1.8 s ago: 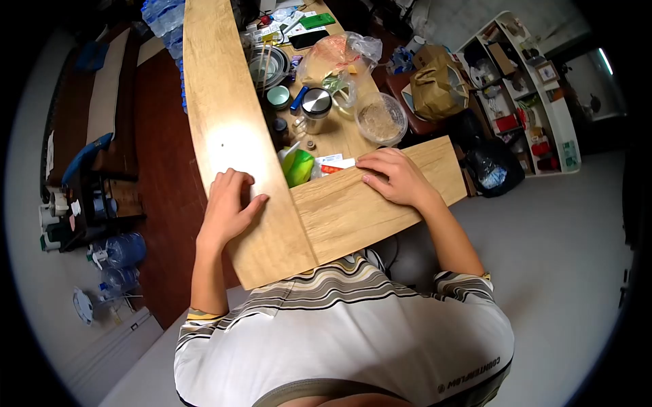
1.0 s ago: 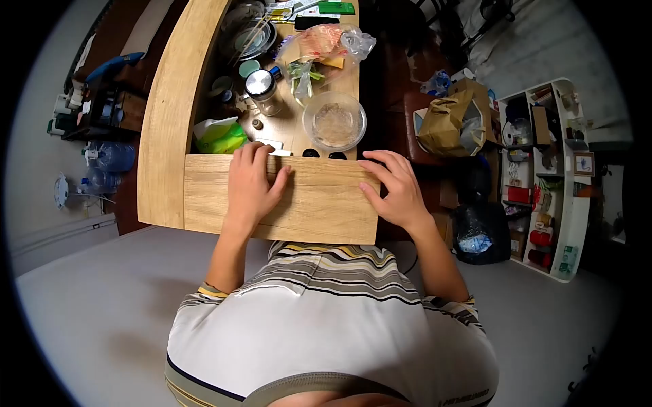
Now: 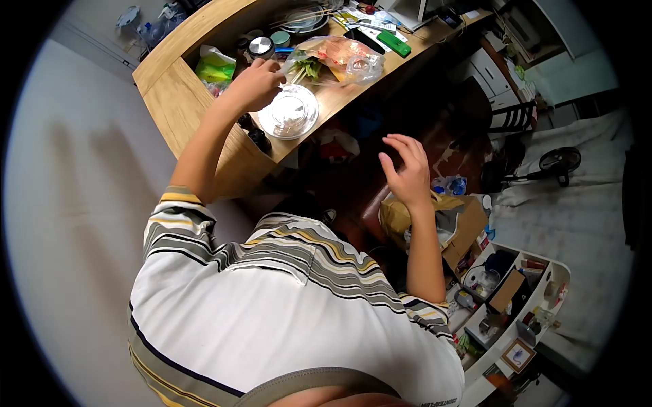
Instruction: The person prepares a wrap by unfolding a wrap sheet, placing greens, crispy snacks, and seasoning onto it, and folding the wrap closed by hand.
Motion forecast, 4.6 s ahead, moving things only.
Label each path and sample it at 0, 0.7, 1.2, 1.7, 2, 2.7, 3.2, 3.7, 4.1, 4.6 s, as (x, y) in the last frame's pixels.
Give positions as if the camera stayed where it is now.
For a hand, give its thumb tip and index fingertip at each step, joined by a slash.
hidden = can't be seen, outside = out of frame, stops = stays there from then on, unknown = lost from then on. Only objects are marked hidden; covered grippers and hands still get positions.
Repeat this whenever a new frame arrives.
clear plastic food bag with red print and brown paper lining: (336, 61) (347, 52) (345, 43) (343, 44) (346, 37) (344, 34) (340, 29) stops
yellow wrap sheet: (337, 73) (337, 73) (337, 73) (337, 73) (347, 63) (346, 58) (345, 52) stops
left hand: (277, 89)/(283, 82) (317, 43)/(327, 34) (317, 36)/(325, 30) (322, 41)/(322, 36) (323, 25)/(320, 23) (321, 24)/(317, 26) (323, 24)/(320, 24) (327, 26)/(321, 27) (322, 21)/(320, 22) (324, 21)/(322, 21)
right hand: (386, 155)/(389, 141) (363, 72)/(369, 73) (368, 43)/(363, 36) (357, 48)/(358, 48) (349, 75)/(361, 71) (356, 54)/(359, 56) (355, 47)/(357, 43) stops

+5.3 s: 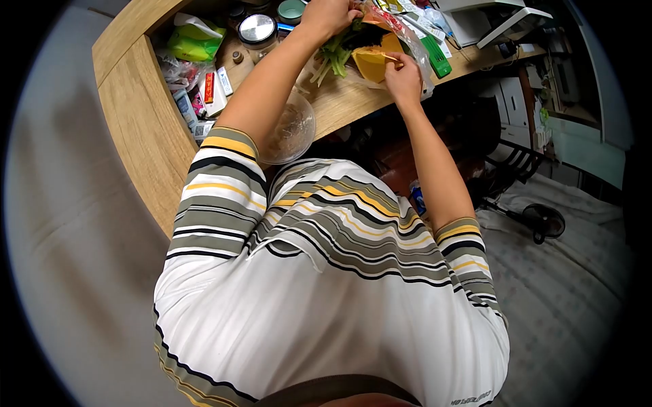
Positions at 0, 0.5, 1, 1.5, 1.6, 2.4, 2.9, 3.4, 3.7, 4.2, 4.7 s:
clear plastic food bag with red print and brown paper lining: (385, 35) (384, 42) (391, 55) stops
yellow wrap sheet: (375, 58) (373, 58) (392, 53) (350, 59) (351, 61) (318, 49) (322, 42) (336, 50) (336, 69) (313, 83) (320, 116)
left hand: (358, 10)/(354, 7) (356, 23)/(343, 21) (401, 73)/(389, 80) (336, 68)/(333, 71) (324, 68)/(319, 69) (248, 39)/(247, 37) (241, 51)/(237, 43) (292, 62)/(314, 51) (256, 61)/(248, 41) (225, 72)/(274, 35) (274, 88)/(302, 69)
right hand: (392, 62)/(389, 56) (388, 65)/(391, 65) (400, 84)/(416, 80) (382, 89)/(393, 85) (387, 83)/(398, 76) (383, 63)/(393, 57) (407, 26)/(427, 19) (394, 74)/(413, 69) (406, 103)/(423, 106) (377, 130)/(384, 134) (391, 135)/(399, 127)

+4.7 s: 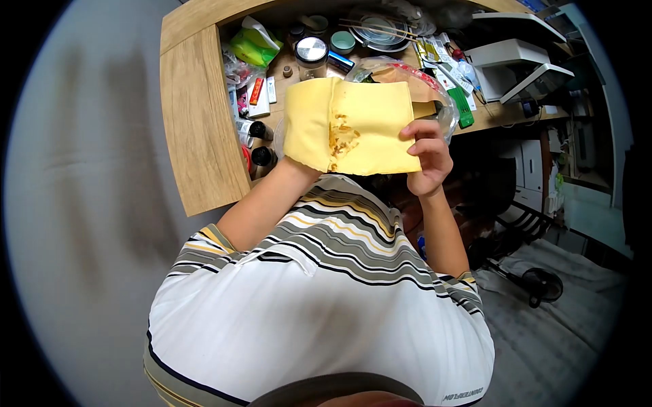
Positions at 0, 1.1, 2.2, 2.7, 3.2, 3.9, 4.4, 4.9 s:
clear plastic food bag with red print and brown paper lining: (407, 81) (401, 78) (404, 65) (404, 67) (404, 70) (404, 77) stops
yellow wrap sheet: (349, 127) (340, 136) (341, 135) (334, 145) (315, 141) (327, 145) stops
left hand: (318, 98)/(343, 90) (318, 118)/(345, 114) (321, 119)/(347, 114) (307, 131)/(337, 123) (281, 136)/(307, 120) (301, 134)/(325, 126) (294, 137)/(322, 126) unknown
right hand: (403, 153)/(411, 147) (425, 88)/(419, 74) (425, 75)/(415, 50) (430, 76)/(417, 52) (433, 78)/(417, 58) (411, 80)/(412, 74) (378, 82)/(372, 73) (384, 102)/(371, 89)

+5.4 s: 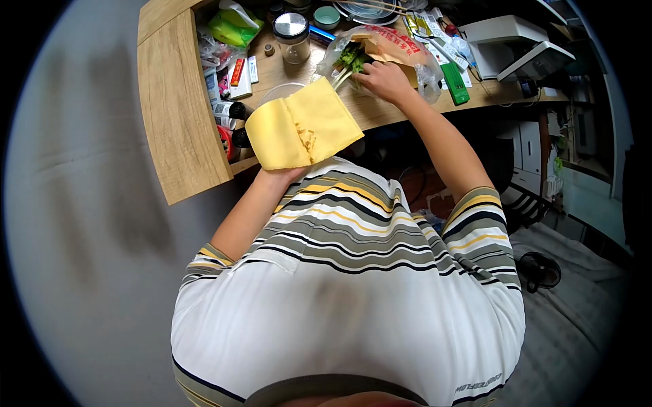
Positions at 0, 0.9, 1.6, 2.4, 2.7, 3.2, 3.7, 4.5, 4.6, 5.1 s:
yellow wrap sheet: (303, 127) (309, 119) (315, 116) (328, 116) (335, 121) (337, 119) (351, 94) (377, 96) (376, 97) (371, 96)
green lettuce leaf: (356, 61) (397, 43) (406, 27) (338, 111) (340, 122) (338, 116) (351, 96) (381, 104) stops
left hand: (273, 114)/(305, 103) (289, 101)/(317, 94) (297, 97)/(322, 92) (311, 93)/(338, 89) (317, 96)/(342, 95) (323, 98)/(341, 99) (342, 72)/(361, 74) (366, 74)/(382, 77) (364, 76)/(380, 78) (359, 75)/(373, 75)
right hand: (364, 84)/(357, 75) (414, 39)/(409, 30) (425, 30)/(423, 20) (359, 86)/(354, 77) (354, 88)/(356, 78) (395, 90)/(395, 83) (418, 58)/(402, 29) (404, 59)/(404, 44) (402, 59)/(403, 46) (412, 48)/(406, 37)

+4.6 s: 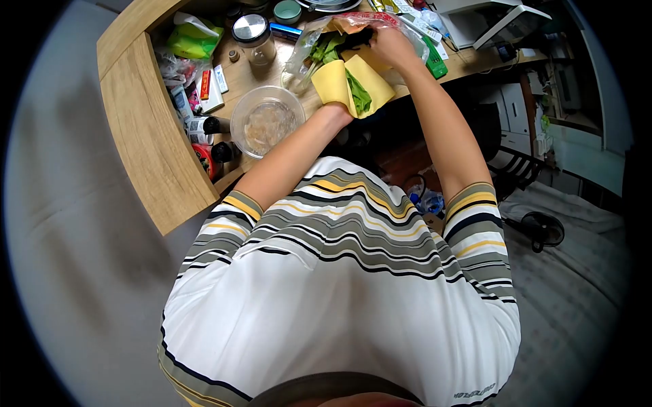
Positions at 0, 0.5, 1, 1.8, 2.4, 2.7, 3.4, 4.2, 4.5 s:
clear plastic food bag with red print and brown paper lining: (362, 36) (355, 27) (354, 22) (364, 36) (364, 36) (375, 31) (386, 31) (389, 27) (388, 21)
yellow wrap sheet: (351, 85) (346, 85) (359, 81) (362, 84) (368, 76) (373, 68) (369, 74) (367, 52) (367, 54)
green lettuce leaf: (358, 93) (354, 91) (361, 83) (363, 78) (365, 82) (360, 84) hidden hidden hidden
left hand: (336, 66)/(352, 65) (330, 66)/(345, 63) (354, 56)/(366, 59) (358, 60)/(363, 59) (361, 66)/(367, 54) (356, 55)/(365, 49) (359, 28)/(361, 24) (360, 19)/(362, 16) (359, 17)/(361, 15)
right hand: (373, 42)/(372, 28) (381, 29)/(374, 19) (369, 3)/(360, 4) (382, 79)/(370, 75) (384, 79)/(369, 66) (389, 76)/(376, 61) (387, 76)/(383, 62) (384, 42)/(377, 37) (386, 39)/(381, 41)

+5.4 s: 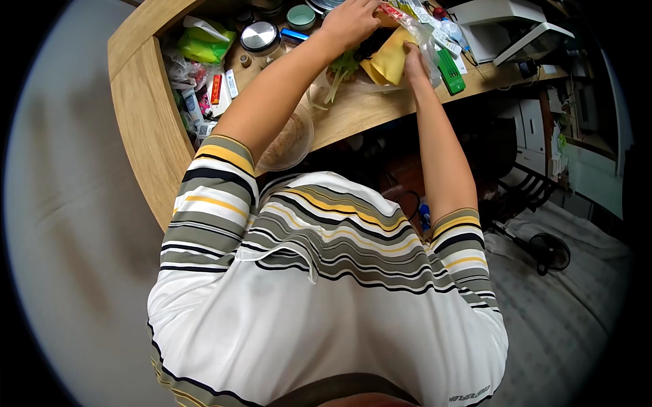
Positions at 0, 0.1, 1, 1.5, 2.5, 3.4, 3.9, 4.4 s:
clear plastic food bag with red print and brown paper lining: (402, 33) (402, 29) (399, 28) (403, 28) (399, 33) (390, 37) (383, 36) (383, 36)
yellow wrap sheet: (387, 58) (386, 56) (381, 49) (372, 62) (389, 66) (378, 85) (381, 79) (376, 79)
green lettuce leaf: hidden hidden hidden hidden hidden hidden (394, 54) (387, 72)
dark crispy snack strips: hidden hidden hidden hidden hidden (381, 74) (377, 65) (367, 71)
left hand: (371, 27)/(370, 21) (372, 26)/(371, 20) (367, 25)/(375, 21) (368, 26)/(374, 23) (371, 26)/(373, 23) (363, 36)/(370, 27) (358, 80)/(365, 60) (351, 66)/(347, 54)
right hand: (402, 40)/(402, 40) (396, 39)/(402, 41) (368, 42)/(379, 35) (364, 46)/(374, 35) (387, 55)/(386, 52) (389, 84)/(381, 72) (388, 78)/(379, 60) (409, 70)/(376, 37)

